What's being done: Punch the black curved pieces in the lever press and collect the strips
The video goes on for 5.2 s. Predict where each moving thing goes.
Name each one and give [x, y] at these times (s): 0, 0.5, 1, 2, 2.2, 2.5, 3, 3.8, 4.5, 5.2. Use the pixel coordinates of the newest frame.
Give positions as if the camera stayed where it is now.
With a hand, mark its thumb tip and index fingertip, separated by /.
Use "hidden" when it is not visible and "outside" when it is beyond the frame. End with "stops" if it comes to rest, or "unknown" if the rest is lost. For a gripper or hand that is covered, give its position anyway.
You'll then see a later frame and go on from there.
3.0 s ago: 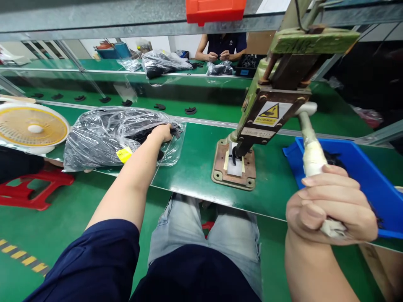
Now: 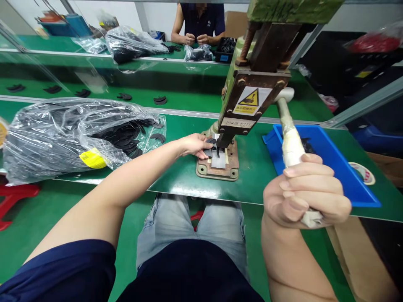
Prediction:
press lever with taped handle: [293, 147] [394, 63] outside stops
black curved piece: [218, 150] [213, 151] [215, 193] [203, 199] [201, 195] [182, 162] [188, 103] stops
black curved piece: [210, 147] [206, 150] [205, 186] [200, 194] [198, 191] [181, 159] [188, 101] stops
thin black strip: hidden hidden hidden hidden hidden hidden hidden hidden [328, 166] [213, 201]
left hand: [217, 147]/[208, 146] [213, 147]/[203, 149] [216, 184]/[201, 183] [209, 187]/[200, 178] [206, 182]/[197, 176] [189, 153]/[180, 156] [188, 108]/[186, 108] [180, 156]/[177, 151] [179, 156]/[177, 153] [207, 209]/[210, 201]
right hand: [290, 196]/[289, 196] [322, 128]/[361, 102] [211, 182]/[210, 181] [212, 196]/[208, 193] [210, 190]/[206, 183] [251, 174]/[251, 164] [256, 173]/[255, 167] [305, 166]/[301, 163] [329, 161]/[325, 157] [219, 200]/[216, 192]

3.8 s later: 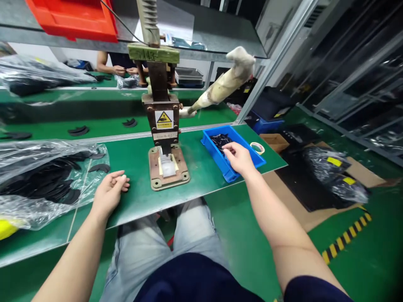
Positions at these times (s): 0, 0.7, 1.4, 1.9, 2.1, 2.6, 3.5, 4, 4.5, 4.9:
press lever with taped handle: [217, 91] [217, 91] [217, 91] [217, 91] [217, 91] [215, 97] [198, 138] stops
thin black strip: hidden [233, 147] [166, 202] [170, 203] [155, 178] [163, 157] hidden hidden hidden hidden
black curved piece: hidden hidden hidden hidden hidden hidden hidden [100, 156] [140, 171] [140, 171]
left hand: [127, 176]/[125, 174] [126, 177]/[124, 175] [161, 211]/[161, 202] [169, 205]/[165, 207] [159, 181]/[159, 174] [160, 159]/[162, 159] [103, 160]/[107, 154] [99, 155]/[98, 156] [138, 170]/[140, 160] [136, 174]/[138, 172]
right hand: [222, 151]/[221, 150] [231, 144]/[230, 142] [172, 200]/[167, 194] [173, 206]/[165, 200] [191, 174]/[187, 165] [245, 62]/[209, 78] [199, 172]/[202, 174] stops

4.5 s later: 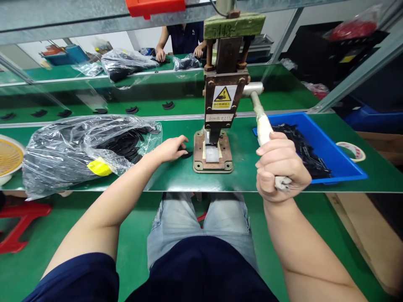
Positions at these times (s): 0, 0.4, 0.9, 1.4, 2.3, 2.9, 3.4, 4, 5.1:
press lever with taped handle: [264, 128] [264, 128] [264, 128] [265, 128] [263, 129] [264, 128] [263, 129] [262, 130] [277, 111]
black curved piece: [186, 154] [187, 154] [191, 143] [207, 144] [210, 145] stops
black curved piece: hidden hidden hidden hidden hidden [136, 156] [139, 150] [203, 144] [204, 145]
left hand: [186, 153]/[188, 144] [184, 156]/[185, 154] [194, 147]/[189, 148] [214, 141]/[207, 142] [203, 148]/[203, 150] [139, 166]/[134, 159] [140, 154]/[138, 154] [207, 141]/[200, 144] [208, 144]/[202, 145]
right hand: [262, 172]/[263, 174] [260, 170]/[262, 174] [260, 170]/[263, 174] [262, 173]/[262, 175] [261, 172]/[263, 174] [264, 172]/[267, 170] [260, 169]/[264, 172] [259, 170]/[264, 172] [285, 148]/[281, 143]

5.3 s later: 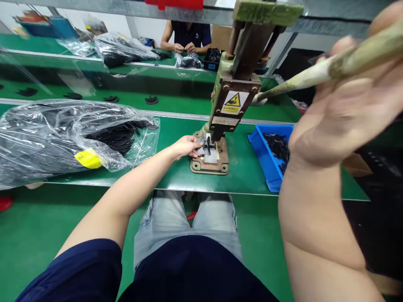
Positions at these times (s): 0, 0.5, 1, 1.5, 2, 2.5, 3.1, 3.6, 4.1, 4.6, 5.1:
press lever with taped handle: [299, 111] [337, 74] stops
black curved piece: [208, 146] [209, 170] [202, 178] [195, 181] [177, 155] [181, 109] stops
black curved piece: [201, 147] [193, 173] [188, 184] [189, 186] [175, 154] [182, 108] stops
left hand: [206, 144]/[199, 146] [208, 166]/[195, 166] [207, 171]/[191, 171] [200, 178]/[191, 166] [183, 149]/[175, 155] [188, 111]/[185, 117] [180, 157]/[179, 159] [183, 162]/[180, 161] [181, 158]/[180, 165] [203, 191]/[206, 182] [203, 188]/[206, 183]

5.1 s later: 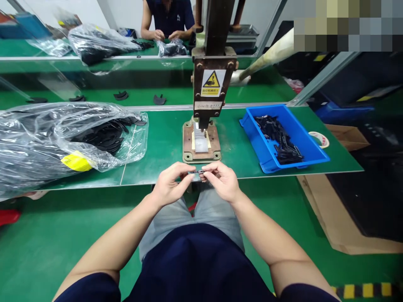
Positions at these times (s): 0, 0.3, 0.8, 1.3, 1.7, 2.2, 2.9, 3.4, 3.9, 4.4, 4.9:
press lever with taped handle: [283, 47] [283, 47] [275, 86] [251, 113] [251, 111] [252, 114] stops
thin black strip: [198, 172] [194, 137] [200, 134] hidden hidden hidden hidden hidden hidden hidden hidden
black curved piece: hidden hidden hidden hidden hidden hidden [137, 140] [147, 134] [182, 128] [196, 133] [198, 135]
left hand: [193, 177]/[196, 171] [190, 141]/[191, 139] [196, 137]/[200, 137] [181, 131]/[182, 129] [141, 120]/[137, 112] [148, 139]/[144, 133] [139, 146]/[138, 136] [146, 136]/[144, 135] [184, 131]/[175, 132] [202, 131]/[191, 134] [204, 134]/[195, 134]
right hand: [204, 174]/[202, 170] [279, 107]/[270, 99] [297, 87]/[294, 102] [247, 149]/[245, 153] [249, 148]/[245, 151] [246, 150]/[253, 156] [246, 150]/[250, 154] [244, 150]/[250, 154] [245, 150]/[249, 156] [245, 151]/[249, 156] [250, 152]/[249, 156]

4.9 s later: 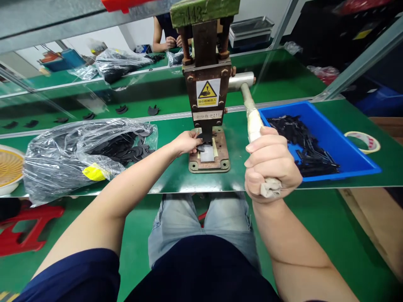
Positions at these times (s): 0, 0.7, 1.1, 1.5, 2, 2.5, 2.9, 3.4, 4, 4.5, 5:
press lever with taped handle: [254, 124] [242, 124] [239, 122] [242, 125] [244, 128] [240, 130] [233, 130] [232, 129] [269, 78] [311, 19] [311, 19]
thin black strip: hidden hidden hidden hidden hidden hidden hidden hidden [206, 143] [202, 160] [199, 168]
black curved piece: [201, 144] [201, 143] [201, 143] [201, 143] [201, 143] [201, 143] [201, 143] [201, 143] [201, 144] [189, 164] [184, 172]
black curved piece: hidden hidden [149, 130] [152, 135] [186, 145] [192, 144] [196, 141] [197, 142] [198, 145] [188, 160] [185, 167]
left hand: [209, 142]/[200, 142] [161, 139]/[160, 138] [152, 135]/[148, 128] [151, 141]/[152, 131] [186, 148]/[186, 146] [198, 140]/[194, 146] [201, 141]/[194, 142] [203, 141]/[194, 143] [203, 140]/[197, 143] [192, 156]/[183, 160] [194, 163]/[181, 167]

